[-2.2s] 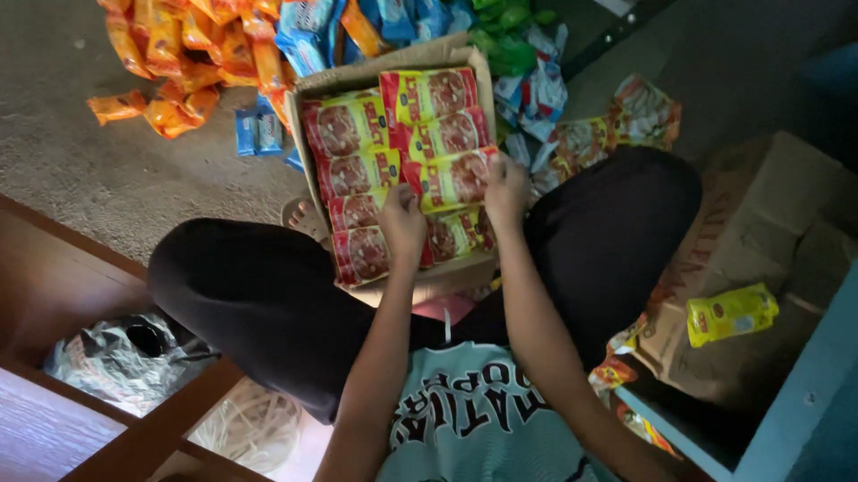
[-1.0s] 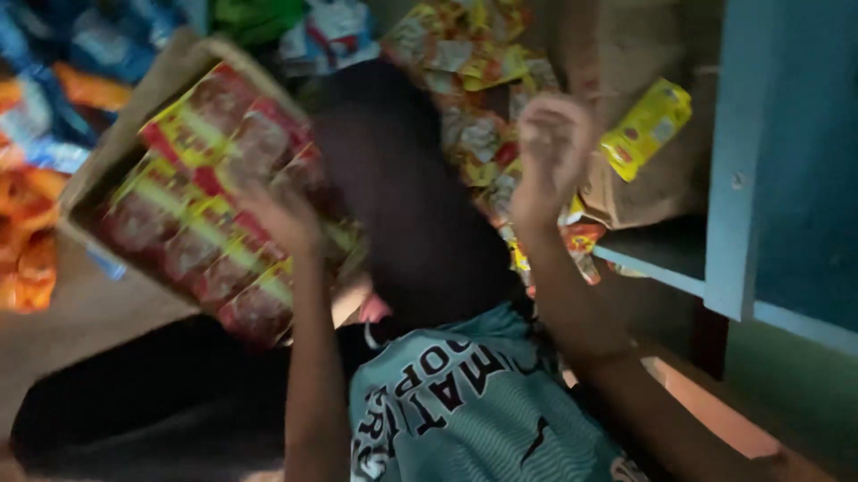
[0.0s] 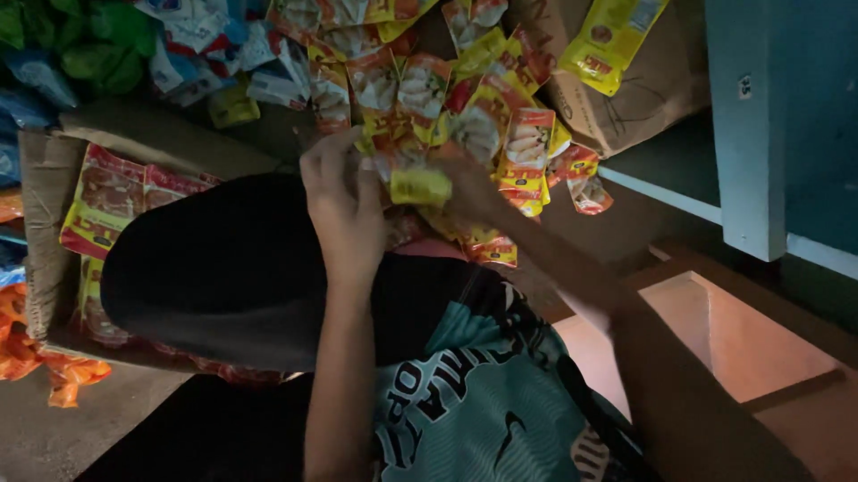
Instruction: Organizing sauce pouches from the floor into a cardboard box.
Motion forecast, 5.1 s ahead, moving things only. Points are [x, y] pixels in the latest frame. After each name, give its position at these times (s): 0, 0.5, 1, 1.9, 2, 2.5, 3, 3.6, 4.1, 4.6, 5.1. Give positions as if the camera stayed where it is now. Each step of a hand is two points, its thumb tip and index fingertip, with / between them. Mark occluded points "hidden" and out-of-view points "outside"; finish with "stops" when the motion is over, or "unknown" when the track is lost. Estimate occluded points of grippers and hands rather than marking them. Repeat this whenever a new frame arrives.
red and yellow Select sauce pouch: hidden hidden hidden [420, 120] [420, 120] [420, 120] [420, 120] [422, 131] [416, 147] outside outside
yellow and orange sauce pouch: [418, 181] [409, 141] [409, 141] hidden hidden hidden hidden hidden hidden hidden hidden
orange and yellow sauce pouch: hidden hidden hidden hidden hidden [488, 237] [517, 126] [521, 110] hidden hidden hidden
left hand: [365, 159]/[355, 129] [362, 154]/[355, 124] [358, 153]/[351, 127] [360, 145]/[351, 121] [356, 148]/[350, 124] [357, 145]/[351, 122] [354, 147]/[350, 126] [368, 126]/[364, 106] [329, 155]/[343, 136] [230, 355]/[290, 318] [232, 411]/[260, 358]
right hand: [433, 201]/[426, 165] [431, 204]/[423, 182] [446, 225]/[435, 204] [476, 219]/[484, 205] [468, 222]/[473, 206] [475, 224]/[469, 214] [548, 165]/[551, 155] [435, 147]/[438, 97] [443, 130]/[445, 129] [353, 399]/[319, 403] outside/[184, 457]

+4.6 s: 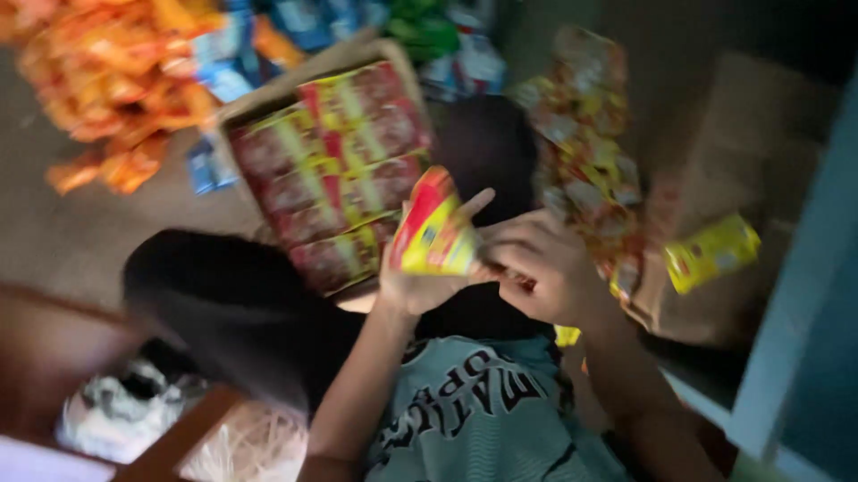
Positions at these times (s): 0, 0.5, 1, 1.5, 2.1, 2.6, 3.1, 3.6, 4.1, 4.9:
red and yellow Select sauce pouch: [437, 234] [328, 313] [338, 280] [355, 263] [350, 253] [352, 253] [374, 261] [383, 245] [394, 257] [394, 257]
left hand: [408, 202]/[480, 199] [313, 267]/[373, 237] [301, 263]/[364, 232] [322, 255]/[359, 225] [305, 254]/[336, 221] [305, 255]/[330, 220] [326, 255]/[361, 223] [376, 251]/[345, 224] [404, 249]/[378, 219] [546, 245]/[561, 231]
right hand: [505, 273]/[494, 255] [333, 312]/[317, 255] [373, 234]/[371, 201] [410, 206]/[410, 209] [408, 203]/[412, 205] [406, 201]/[412, 202] [433, 207]/[434, 223] [424, 218]/[436, 212] [404, 239]/[415, 198] [586, 230]/[591, 236]

